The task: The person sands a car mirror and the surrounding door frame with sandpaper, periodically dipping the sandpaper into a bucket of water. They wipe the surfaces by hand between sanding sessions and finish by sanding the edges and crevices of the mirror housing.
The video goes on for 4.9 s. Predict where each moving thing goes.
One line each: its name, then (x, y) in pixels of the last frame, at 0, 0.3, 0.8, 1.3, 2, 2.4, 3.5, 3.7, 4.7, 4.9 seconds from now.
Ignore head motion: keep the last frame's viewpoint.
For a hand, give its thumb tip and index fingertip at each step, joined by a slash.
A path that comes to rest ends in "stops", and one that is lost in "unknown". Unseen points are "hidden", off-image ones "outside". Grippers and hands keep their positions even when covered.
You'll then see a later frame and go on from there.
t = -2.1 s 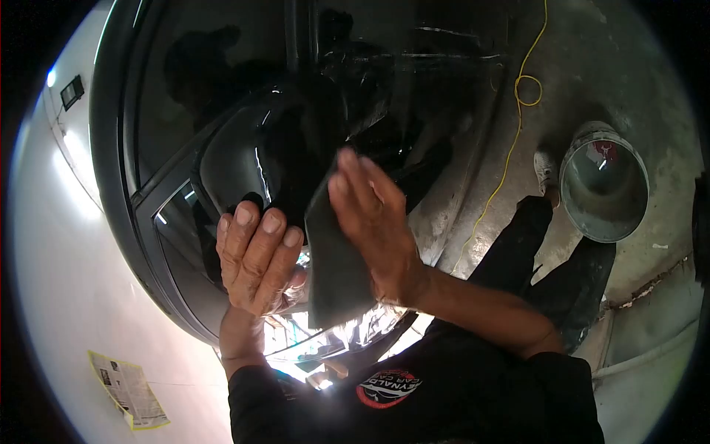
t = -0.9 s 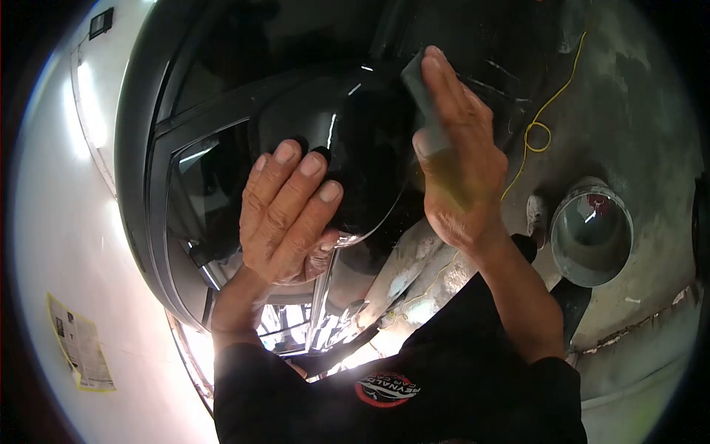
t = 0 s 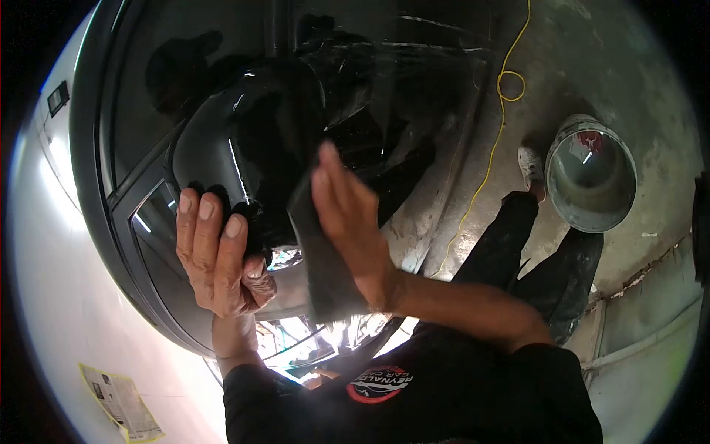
folded grey sandpaper with yellow backing: (327, 250) (331, 223) (452, 104) (482, 142) (311, 270) (300, 284) (227, 267) (241, 287) (131, 168) (243, 173)
left hand: (256, 264)/(232, 210) (252, 264)/(230, 206) (329, 231)/(249, 145) (333, 197)/(350, 156) (327, 305)/(325, 290) (300, 326)/(286, 310) (329, 283)/(298, 272) (328, 282)/(302, 269) (263, 326)/(206, 268) (233, 254)/(163, 211)
right hand: (293, 264)/(314, 174) (296, 239)/(313, 146) (417, 134)/(411, 82) (458, 158)/(473, 102) (320, 251)/(290, 227) (313, 264)/(277, 230) (242, 267)/(186, 236) (262, 285)/(199, 256) (145, 190)/(132, 132) (253, 205)/(256, 102)

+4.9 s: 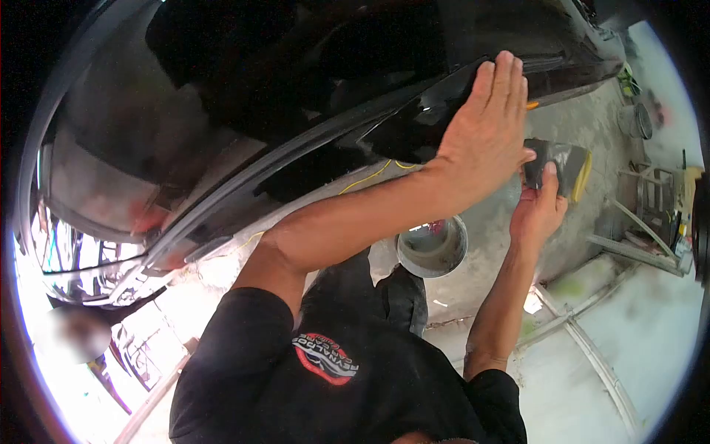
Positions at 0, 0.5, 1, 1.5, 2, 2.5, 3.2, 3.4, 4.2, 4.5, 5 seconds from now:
folded grey sandpaper with yellow backing: (558, 169) (499, 160) (467, 161) (431, 154) (422, 180) (403, 175) (394, 161) (416, 158) (524, 231) (511, 276) (493, 219)
left hand: (521, 151)/(515, 82) (406, 180)/(397, 140) (361, 240)/(350, 217) (360, 250)/(351, 233) (364, 253)/(358, 238) (360, 251)/(353, 236) (359, 251)/(355, 237) (361, 253)/(357, 240) (334, 175)/(369, 144) (366, 154)/(398, 132) (478, 231)/(498, 195)
right hand: (547, 165)/(551, 152) (460, 167)/(470, 150) (423, 156)/(443, 140) (389, 147)/(411, 132) (397, 160)/(406, 162) (397, 161)/(390, 160) (381, 142)/(391, 133) (410, 134)/(406, 128) (504, 224)/(513, 217) (507, 273)/(512, 262) (485, 217)/(480, 210)

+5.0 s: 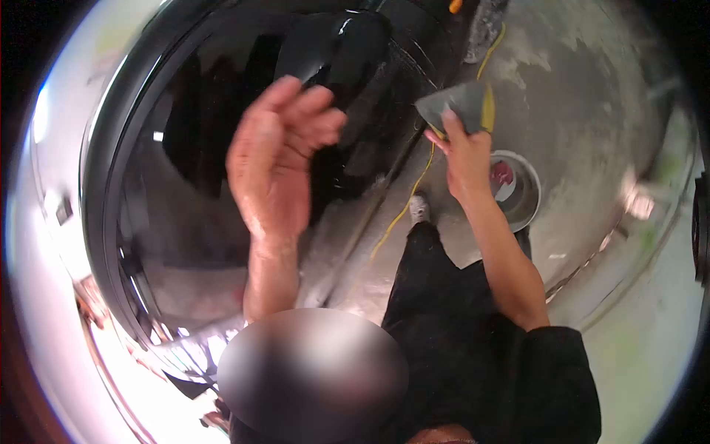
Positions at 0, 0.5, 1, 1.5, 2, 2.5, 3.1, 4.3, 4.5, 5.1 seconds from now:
folded grey sandpaper with yellow backing: (459, 109) (335, 141) (330, 145) (379, 103) (384, 53) (384, 90) (382, 75) (369, 83) (376, 64) (377, 76)
left hand: (259, 121)/(294, 83) (348, 64)/(358, 38) (367, 75)/(368, 42) (401, 80)/(386, 32) (373, 86)/(360, 44) (371, 87)/(359, 46) (372, 82)/(357, 42) stops
right hand: (445, 113)/(441, 111) (314, 142)/(320, 130) (316, 149)/(354, 121) (366, 119)/(408, 85) (372, 84)/(408, 49) (355, 105)/(412, 60) (370, 93)/(406, 59) (345, 103)/(388, 56) (361, 83)/(392, 49) (364, 82)/(397, 61)

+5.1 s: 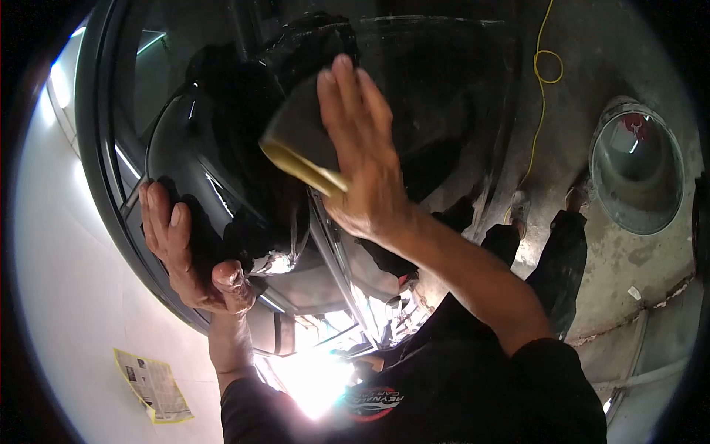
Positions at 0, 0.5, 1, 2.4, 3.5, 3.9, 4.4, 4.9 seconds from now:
folded grey sandpaper with yellow backing: (307, 137) (303, 142) (295, 85) (308, 109) (301, 137) (404, 69) (370, 66) (362, 78)
right hand: (301, 152)/(320, 77) (318, 146)/(322, 77) (322, 119)/(335, 42) (319, 135)/(341, 56) (313, 141)/(305, 78) (356, 88)/(378, 40) (297, 101)/(339, 83) (284, 100)/(324, 83)

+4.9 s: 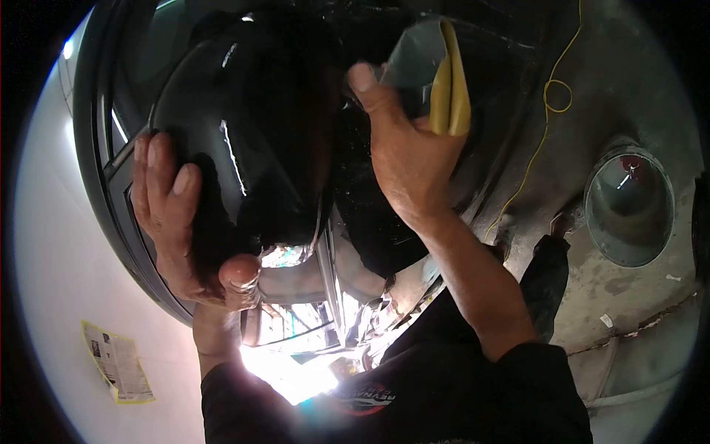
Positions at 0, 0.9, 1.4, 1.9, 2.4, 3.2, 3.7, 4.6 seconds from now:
folded grey sandpaper with yellow backing: (430, 75) (362, 130) (359, 105) (355, 89) (349, 95) (341, 132) (508, 74) (424, 82)
right hand: (342, 75)/(382, 69) (336, 135)/(398, 59) (352, 129)/(402, 47) (346, 134)/(391, 38) (359, 128)/(395, 37) (330, 168)/(383, 78) (483, 64)/(512, 35) (345, 97)/(387, 78)

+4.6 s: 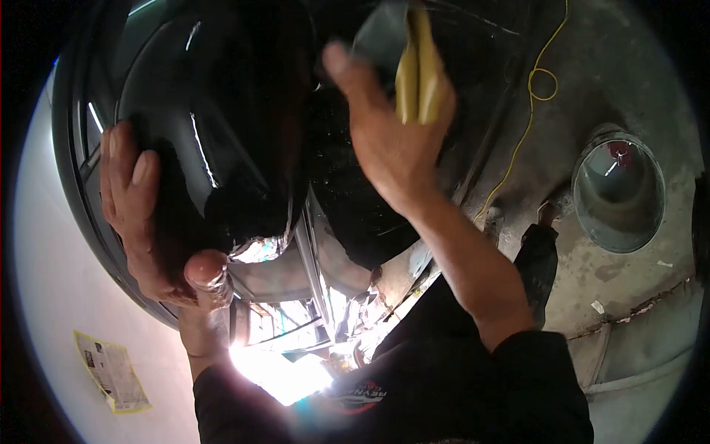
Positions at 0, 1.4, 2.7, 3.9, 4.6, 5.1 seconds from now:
folded grey sandpaper with yellow backing: (402, 58) (323, 55) (313, 112) (355, 20) outside outside
left hand: (216, 278)/(144, 138) (212, 289)/(141, 139) (209, 283)/(134, 140) (207, 280)/(148, 141) (210, 276)/(197, 186) (181, 246)/(191, 202)
right hand: (317, 76)/(363, 55) (313, 84)/outside (288, 130)/(334, 36) (360, 35)/outside (364, 29)/(396, 42) outside

